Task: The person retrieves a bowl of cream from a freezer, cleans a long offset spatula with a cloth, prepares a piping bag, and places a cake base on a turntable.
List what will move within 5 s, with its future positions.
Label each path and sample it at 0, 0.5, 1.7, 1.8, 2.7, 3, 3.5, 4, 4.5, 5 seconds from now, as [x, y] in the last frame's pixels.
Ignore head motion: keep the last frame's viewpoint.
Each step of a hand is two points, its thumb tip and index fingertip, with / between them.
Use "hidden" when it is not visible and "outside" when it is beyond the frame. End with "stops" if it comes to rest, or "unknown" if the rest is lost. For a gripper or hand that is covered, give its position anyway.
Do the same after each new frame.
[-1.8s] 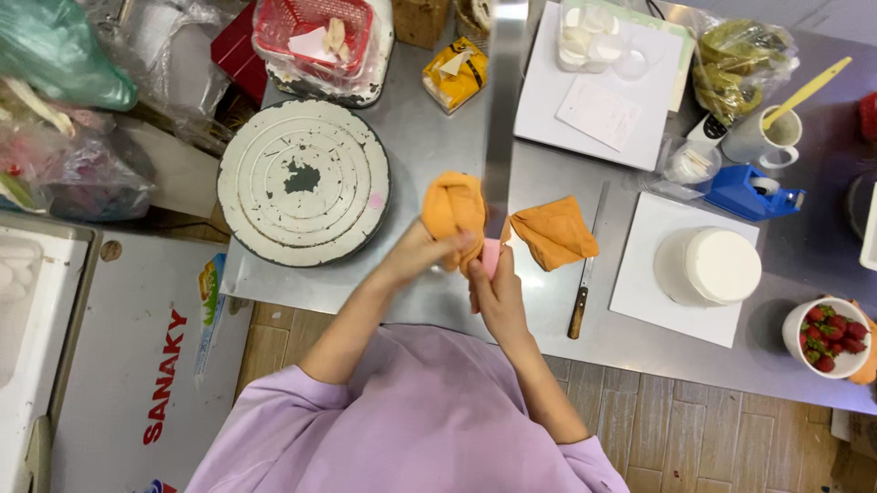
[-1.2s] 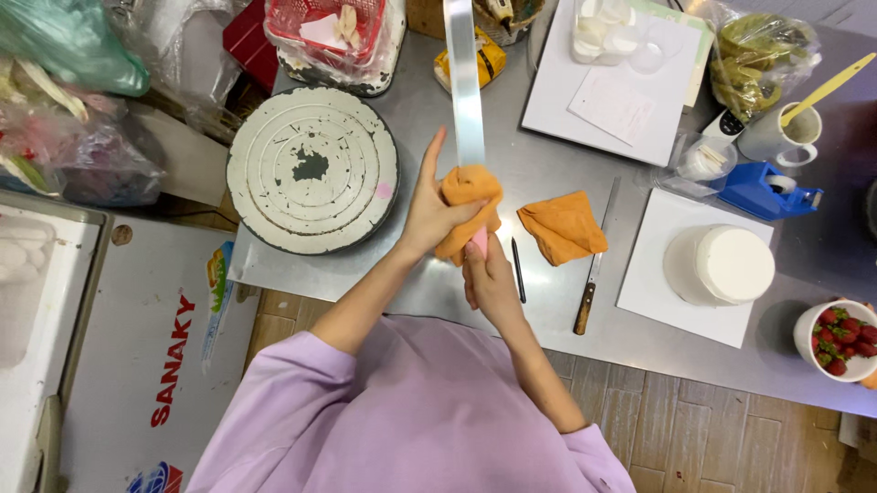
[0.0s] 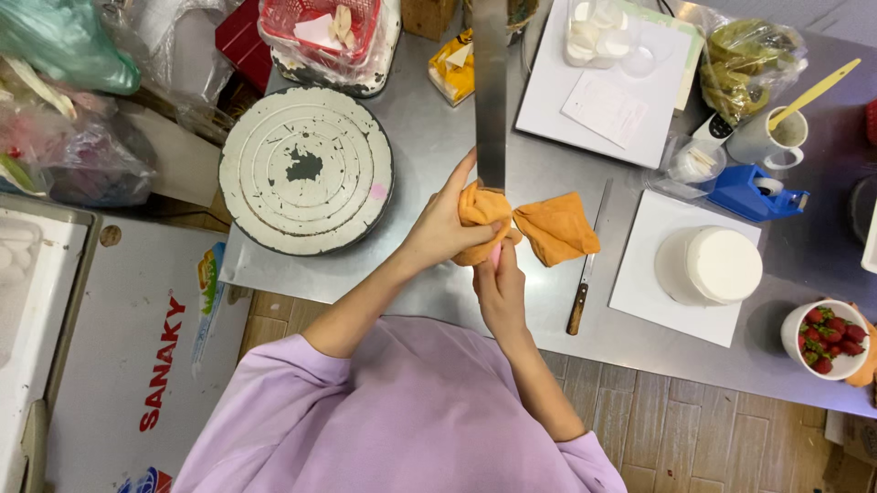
long metal spatula with pink handle: [491, 134] [517, 145] [525, 151] [516, 147] [475, 147] [505, 148] [461, 142] [448, 195] [466, 138] [653, 206]
orange cloth: [484, 219] [466, 210] [475, 226] [486, 215] [503, 232] [473, 226] [474, 216] [296, 51] [459, 215] [483, 318]
left hand: [499, 226]/[476, 143] [467, 217]/[472, 148] [493, 228]/[479, 148] [508, 240]/[474, 144] [458, 201]/[504, 185] [475, 253]/[491, 222] [499, 204]/[446, 117] [252, 16]/outside [485, 236]/[449, 157] [484, 323]/[513, 284]
right hand: [481, 251]/[484, 233] [500, 256]/[487, 256] [521, 254]/[485, 256] [510, 254]/[480, 252] [514, 257]/[471, 279] [516, 251]/[489, 246] [481, 263]/[481, 261] [499, 312]/[487, 323] [501, 249]/[510, 241] [565, 258]/[555, 258]

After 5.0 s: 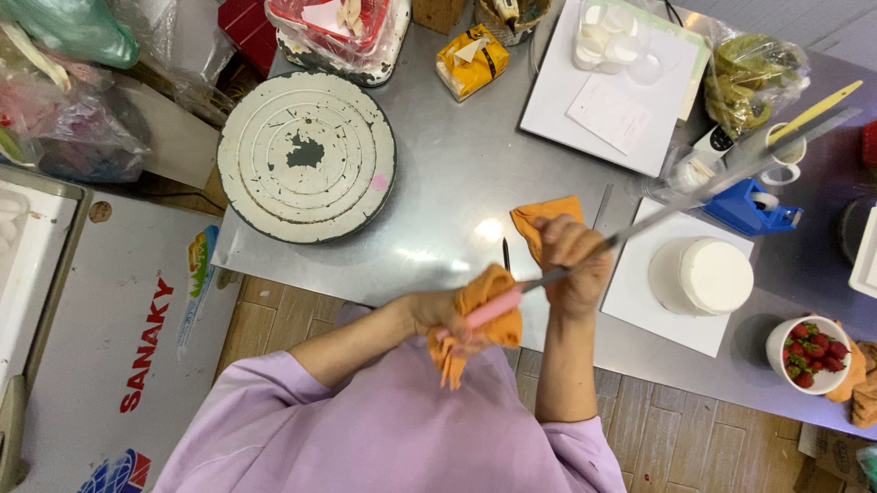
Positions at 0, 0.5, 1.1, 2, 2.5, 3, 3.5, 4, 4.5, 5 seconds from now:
long metal spatula with pink handle: [665, 215] [645, 205] [607, 280] [603, 249] stops
orange cloth: [480, 318] [497, 259] [439, 269] [488, 244] [511, 259] [515, 288] [518, 241] [500, 271] [443, 255] [480, 222]
black pen: [506, 256] [506, 256] [506, 256] [506, 256] [506, 256] [506, 256] [506, 256] [508, 253] [509, 250] [530, 262]
left hand: [480, 322]/[511, 285] [504, 265]/[500, 205] [443, 281]/[455, 235] [468, 250]/[487, 175] [468, 256]/[470, 197] [465, 256]/[498, 282] [464, 230]/[466, 218] [476, 241]/[473, 230] [431, 228]/[424, 230] [481, 271]/[484, 233]
right hand: [567, 262]/[556, 261] [544, 238]/[542, 231] [588, 326]/[592, 332] [516, 251]/[515, 234] [556, 246]/[556, 241] [562, 255]/[557, 236] [571, 254]/[569, 235] [546, 268]/[522, 247] [494, 272]/[505, 262] [516, 287]/[525, 280]

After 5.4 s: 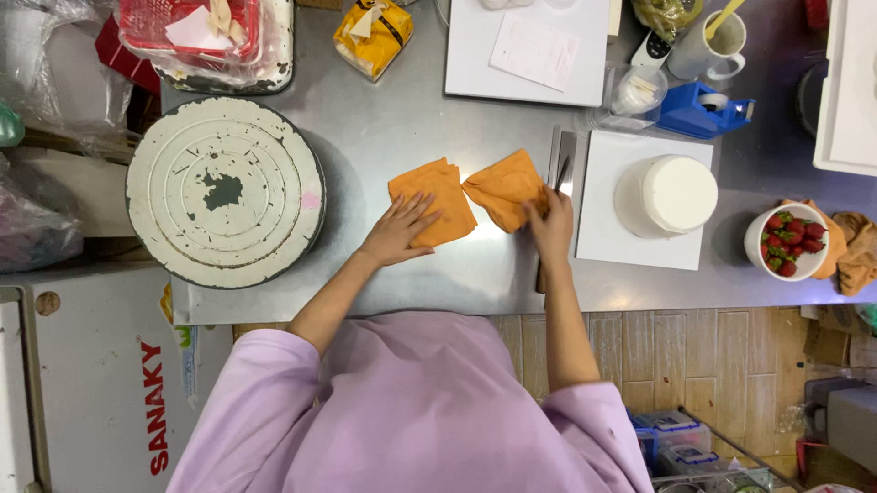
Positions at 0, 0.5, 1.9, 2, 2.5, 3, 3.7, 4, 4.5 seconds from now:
orange cloth: [433, 201] [433, 201] [463, 190] [471, 182] stops
orange cloth: [506, 189] [496, 188] [469, 188] [476, 184] stops
black pen: [560, 175] [551, 135] [537, 202] [571, 190] [588, 138] [585, 157] [598, 130] [538, 123] [571, 261]
small container of white items in clear plastic bag: [636, 90] [636, 90] [636, 90] [636, 90] [636, 90] [635, 96] [636, 45] [557, 43] [543, 56]
left hand: [435, 252]/[440, 209] [425, 259]/[425, 231] [463, 203]/[458, 189] [469, 193]/[458, 175] [405, 232]/[394, 213] [415, 231]/[409, 210] [423, 238]/[420, 218] [416, 239]/[412, 221] [447, 260]/[450, 238]
right hand: [527, 204]/[546, 187] [516, 169]/[533, 155] [535, 194]/[536, 197] [566, 174]/[565, 181] [593, 118]/[579, 126] [605, 133]/[596, 131] [607, 103]/[603, 107] [548, 90]/[535, 95] [643, 261]/[590, 277]

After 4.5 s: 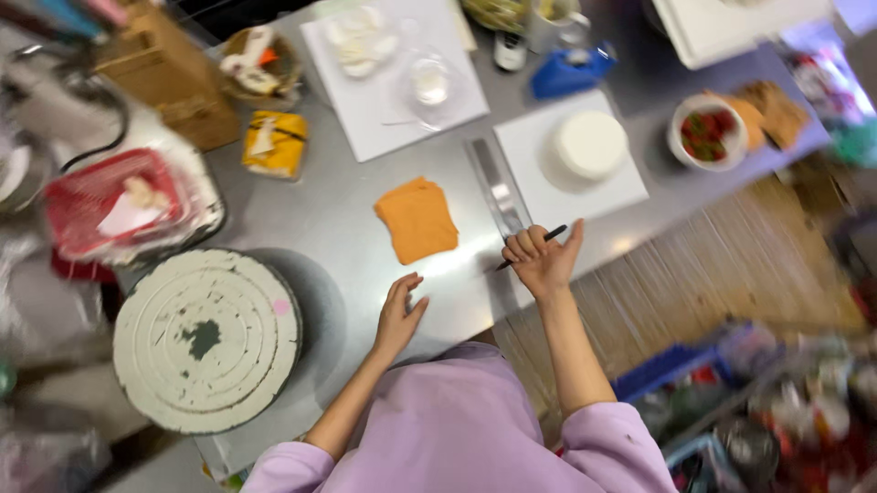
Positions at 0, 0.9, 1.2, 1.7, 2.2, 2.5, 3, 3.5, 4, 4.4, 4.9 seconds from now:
black pen: [532, 246] outside outside outside outside outside outside hidden hidden hidden hidden
left hand: [425, 299]/[419, 279] [531, 452]/[542, 437] outside/[605, 486] outside/[650, 491] [656, 402]/[661, 389] [649, 397]/[651, 385] outside outside outside outside outside
right hand: [582, 218]/[547, 253] outside outside outside outside outside outside outside outside outside [368, 475]/[336, 432]

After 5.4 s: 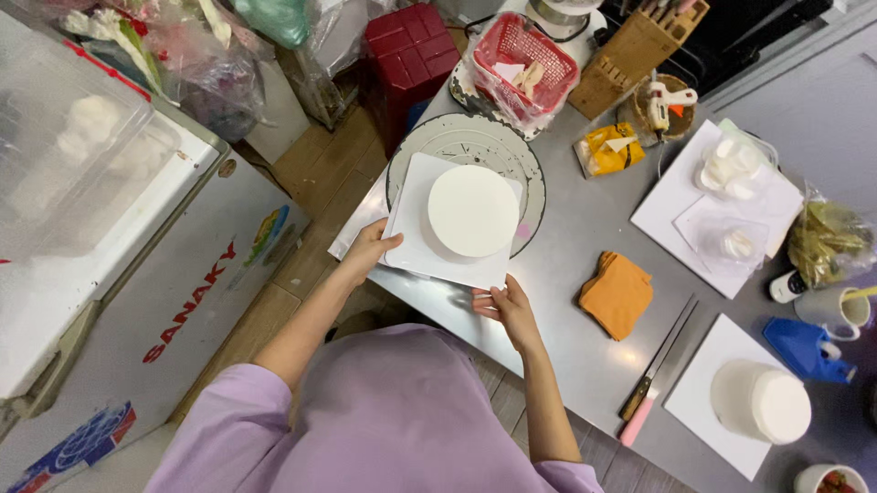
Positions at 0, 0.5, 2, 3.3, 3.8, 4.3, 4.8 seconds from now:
large white cake on square board: [469, 215] [480, 180] [452, 179] stops
left hand: [403, 238]/[406, 221] [409, 220]/[372, 181] [355, 270]/[353, 259] outside [93, 414]/[103, 394] [277, 410]/[293, 385] [423, 466]/[443, 454]
right hand: [494, 285]/[492, 278] [512, 258]/[537, 228] [433, 273]/[434, 251] outside [59, 409]/[59, 394] [296, 468]/[305, 449] outside

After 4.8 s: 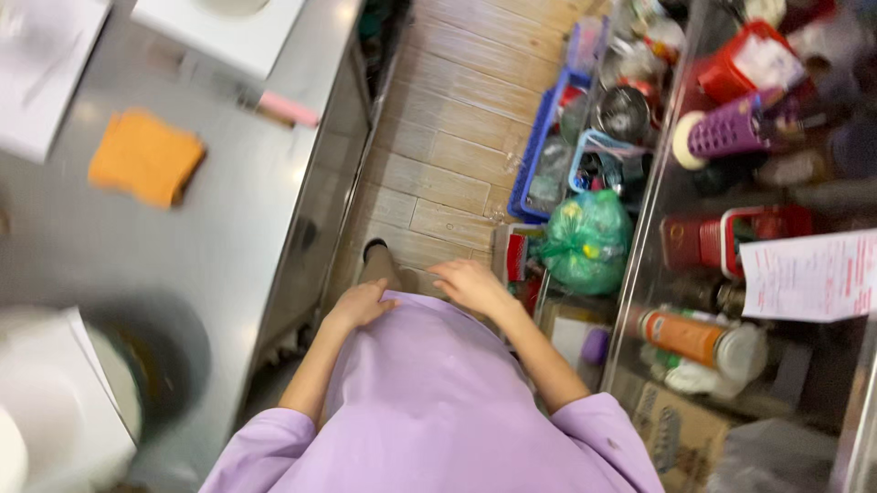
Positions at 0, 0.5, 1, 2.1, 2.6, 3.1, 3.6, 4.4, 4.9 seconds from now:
white rubber spatula: hidden hidden hidden [641, 143] [616, 140] [609, 149] [489, 76] outside outside
left hand: [396, 305]/[389, 282] [440, 195]/[441, 175] [491, 138]/[491, 124] [526, 96]/[529, 85] [528, 152]/[527, 138] [501, 162]/[495, 149] [489, 130]/[470, 106] outside outside
right hand: [437, 289]/[430, 272] [506, 234]/[514, 236] [577, 146]/[582, 148] [649, 152]/[647, 154] [607, 134]/[602, 141] [584, 140]/[584, 143] [497, 126]/[502, 108] [354, 491]/outside outside

